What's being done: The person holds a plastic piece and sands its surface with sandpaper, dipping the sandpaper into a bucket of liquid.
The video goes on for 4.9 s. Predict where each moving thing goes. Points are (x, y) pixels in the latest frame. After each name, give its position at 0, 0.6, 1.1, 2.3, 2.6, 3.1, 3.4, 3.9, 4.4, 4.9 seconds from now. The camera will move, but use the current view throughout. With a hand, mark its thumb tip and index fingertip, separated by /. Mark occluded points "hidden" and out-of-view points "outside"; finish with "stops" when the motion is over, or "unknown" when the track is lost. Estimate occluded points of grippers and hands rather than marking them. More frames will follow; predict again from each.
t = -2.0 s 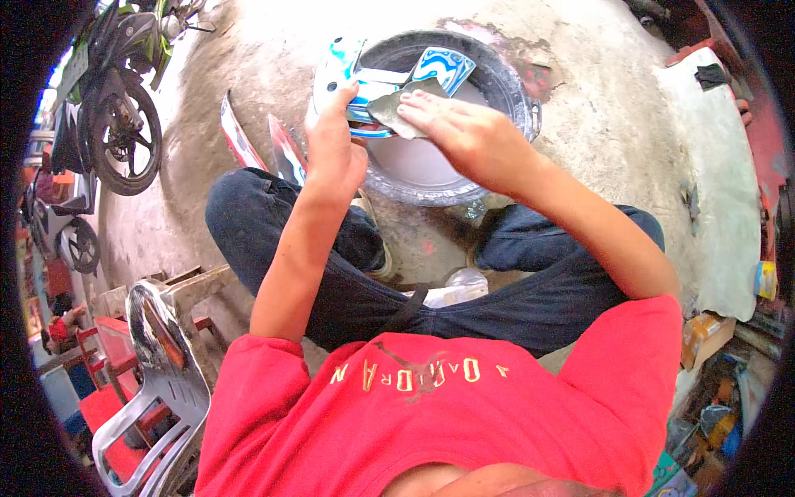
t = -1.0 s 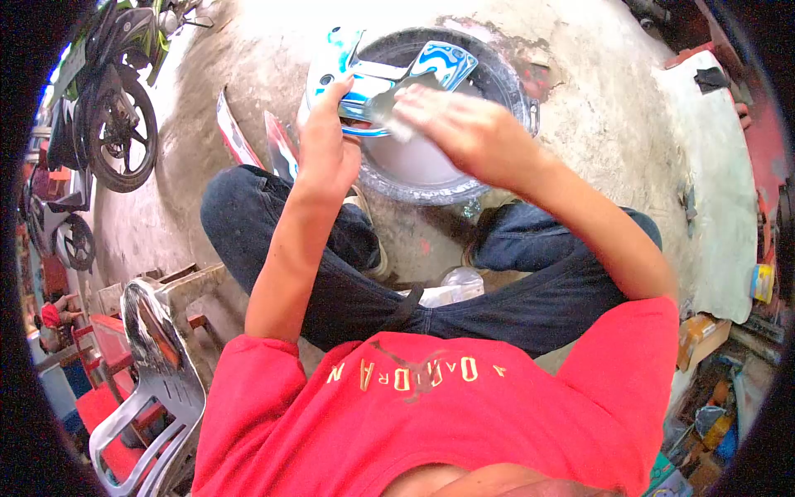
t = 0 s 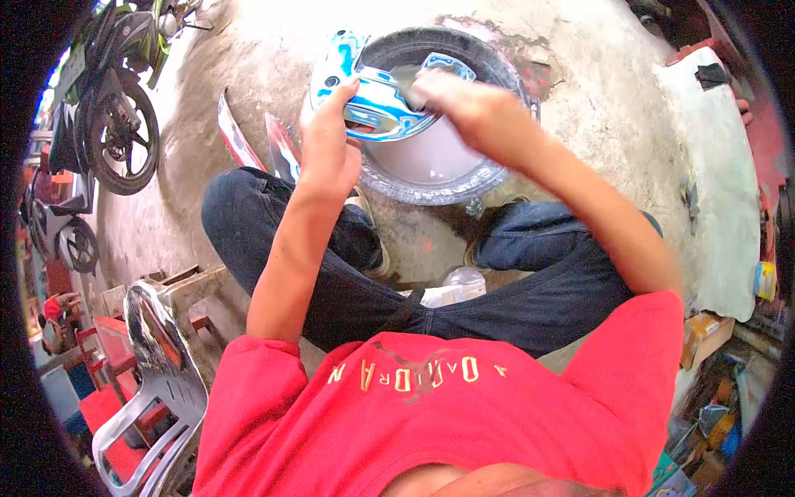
blue and white swirl-patterned plastic piece: (379, 102) (379, 97) (370, 95) (369, 92) stops
dark grey sandpaper sheet: (419, 88) (441, 51) (394, 106) (449, 47) (433, 58) (418, 74) (433, 60) (414, 75) (442, 51) (399, 96)
left hand: (352, 81)/(351, 72) (348, 81)/(349, 72) (344, 80)/(347, 70) (332, 75)/(334, 68) (333, 76)/(337, 68) (331, 78)/(334, 68) (329, 75)/(334, 67) (329, 79)/(335, 68) stops
right hand: (448, 106)/(418, 87) (460, 85)/(440, 61) (433, 126)/(400, 112) (479, 72)/(459, 50) (466, 84)/(442, 63) (458, 97)/(432, 73) (472, 80)/(447, 58) (461, 92)/(433, 73) (476, 73)/(450, 51) (445, 113)/(412, 93)

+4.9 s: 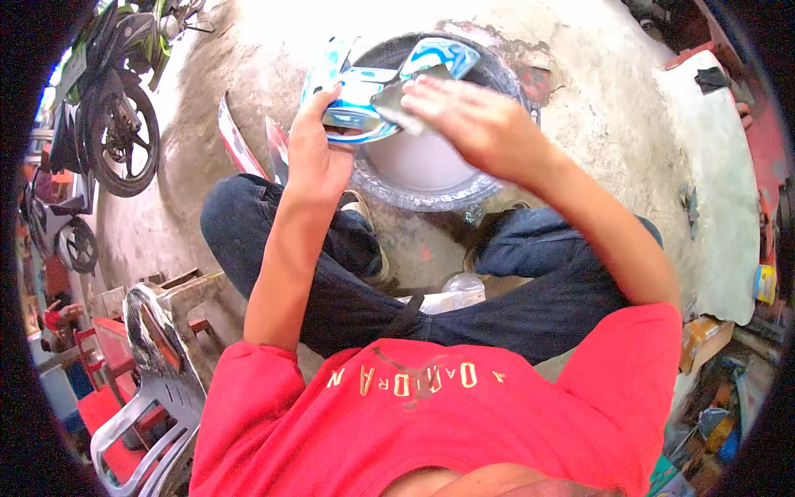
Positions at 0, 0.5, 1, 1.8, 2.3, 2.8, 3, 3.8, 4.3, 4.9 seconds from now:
dark grey sandpaper sheet: (400, 104) (449, 51) (395, 118) (392, 117) (446, 51) (411, 95) (439, 58) (443, 49) (394, 99) (444, 46)
right hand: (446, 121)/(413, 101) (476, 79)/(454, 56) (436, 143)/(402, 120) (435, 138)/(401, 120) (477, 83)/(454, 62) (445, 118)/(416, 98) (472, 85)/(449, 66) (474, 78)/(454, 60) (431, 127)/(403, 100) (475, 79)/(452, 57)

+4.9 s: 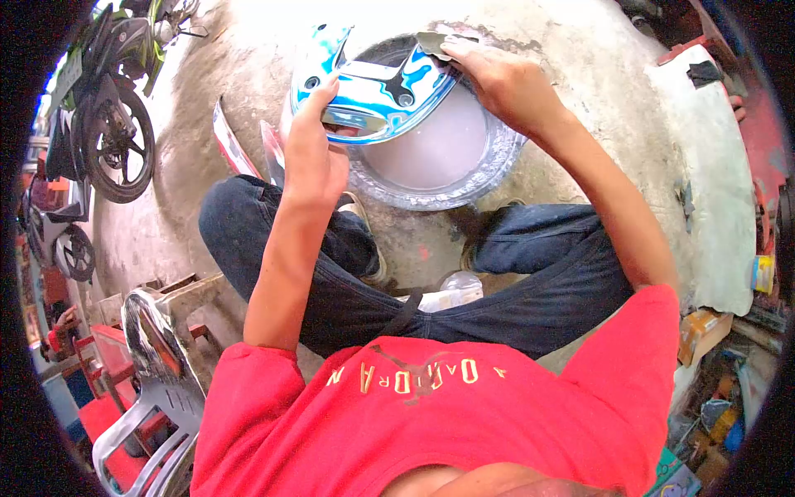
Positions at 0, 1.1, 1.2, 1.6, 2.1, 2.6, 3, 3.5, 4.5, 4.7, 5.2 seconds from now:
dark grey sandpaper sheet: (437, 46) (441, 48) (414, 78) (400, 93) (393, 95) (429, 53) (409, 72) (406, 75) (383, 104) (400, 85) (478, 71)
right hand: (469, 78)/(446, 56) (475, 72)/(452, 51) (452, 96)/(425, 75) (440, 111)/(411, 91) (433, 120)/(404, 93) (459, 83)/(433, 55) (441, 103)/(402, 80) (440, 104)/(392, 81) (432, 124)/(391, 107) (443, 104)/(408, 84) (477, 56)/(483, 68)

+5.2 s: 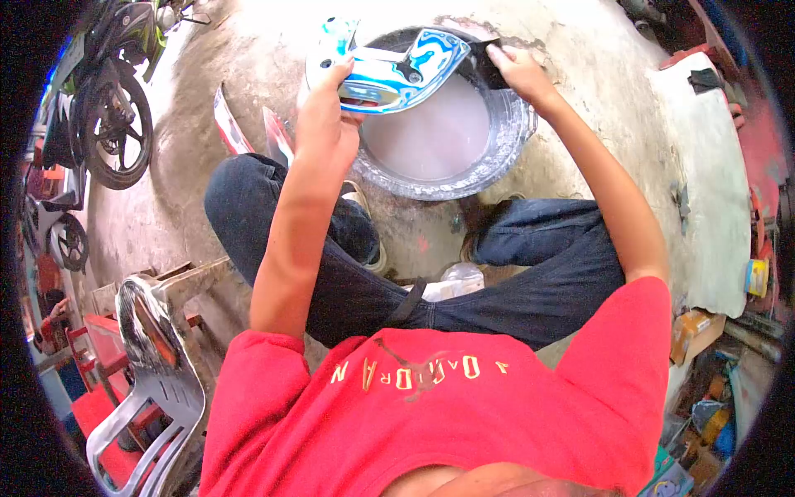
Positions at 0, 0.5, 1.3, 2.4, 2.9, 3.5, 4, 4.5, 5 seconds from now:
blue and white swirl-patterned plastic piece: (381, 78) (376, 65) (400, 55) (371, 80) (376, 79) stops
dark grey sandpaper sheet: (488, 65) (442, 139) (494, 54) (394, 77) (431, 34) (427, 37) (411, 54) (404, 62) (430, 34)
left hand: (347, 59)/(347, 54) (346, 50)/(343, 47) (372, 37)/(367, 34) (344, 58)/(344, 53) (342, 56)/(348, 52) (344, 57)/(345, 48) stops
right hand: (488, 50)/(493, 62) (434, 133)/(432, 134) (478, 44)/(487, 49) (431, 97)/(401, 77) (458, 59)/(436, 43) (452, 61)/(424, 39) (445, 77)/(413, 59) (442, 84)/(412, 66) (462, 62)/(435, 40)

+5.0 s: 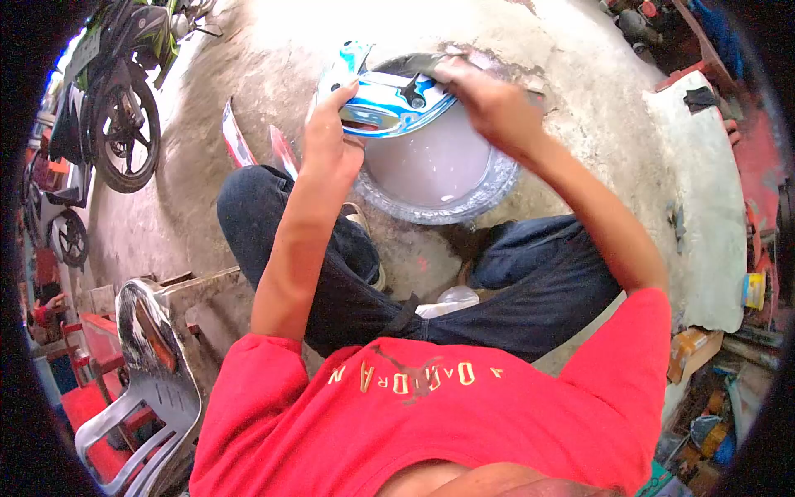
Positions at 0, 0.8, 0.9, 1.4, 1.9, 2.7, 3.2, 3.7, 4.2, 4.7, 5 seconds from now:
blue and white swirl-patterned plastic piece: (381, 102) (378, 100) (381, 99) (391, 103) (384, 104) (395, 105) (386, 108) (390, 104) (390, 105) (387, 103) (399, 99)
dark grey sandpaper sheet: (434, 67) (407, 106) (407, 106) (453, 61) (402, 115) (442, 63) (408, 104) (425, 87) (430, 85) (403, 111) (409, 105)
left hand: (353, 84)/(354, 74) (358, 82)/(361, 74) (356, 81)/(359, 74) (361, 83)/(360, 72) (363, 86)/(363, 77) (364, 87)/(367, 75) (362, 87)/(365, 75) (363, 87)/(365, 76) (363, 88)/(364, 79) (365, 88)/(359, 76) (367, 79)/(377, 74)
right hand: (462, 94)/(438, 73) (444, 125)/(413, 105) (447, 123)/(418, 104) (478, 88)/(456, 70) (437, 135)/(406, 117) (467, 93)/(449, 73) (444, 123)/(415, 101) (458, 105)/(433, 82) (463, 104)/(439, 82) (446, 126)/(416, 108) (452, 118)/(422, 103)

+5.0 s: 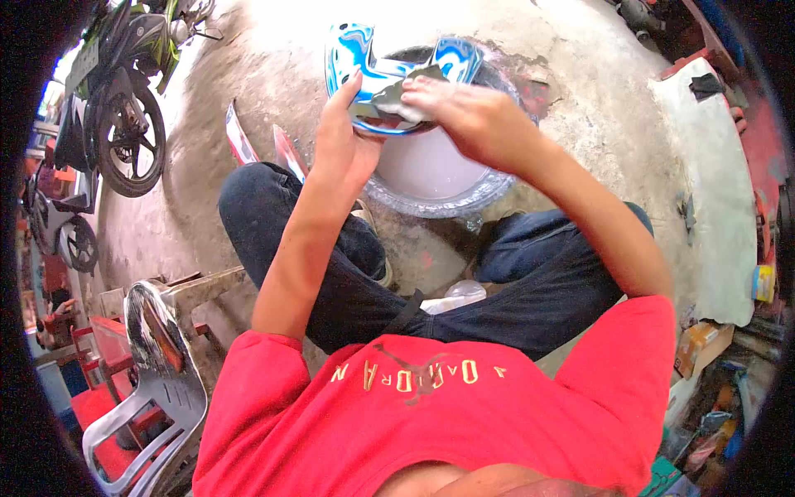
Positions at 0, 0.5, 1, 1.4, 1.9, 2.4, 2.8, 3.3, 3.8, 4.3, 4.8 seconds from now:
blue and white swirl-patterned plastic piece: (391, 91) (405, 96) (395, 84) (398, 85) (378, 93) (379, 99) (374, 103) (373, 106) (375, 106) (379, 109) (372, 103)
dark grey sandpaper sheet: (401, 96) (447, 53) (395, 108) (395, 113) (442, 55) (422, 83) (441, 61) (424, 82) (406, 98) (438, 67) (397, 110)
left hand: (357, 72)/(369, 67) (367, 71)/(381, 64) (356, 69)/(373, 61) (365, 78)/(384, 71) (348, 74)/(354, 64) (350, 77)/(355, 65) (344, 83)/(352, 73) (345, 86)/(347, 79) (346, 87)/(352, 78) stops
right hand: (446, 107)/(414, 93) (474, 80)/(452, 59) (433, 123)/(399, 101) (436, 130)/(399, 111) (479, 66)/(463, 46) (459, 99)/(427, 80) (451, 83)/(428, 63) (440, 106)/(417, 86) (441, 115)/(414, 97) (461, 90)/(437, 73) (433, 132)/(404, 110)

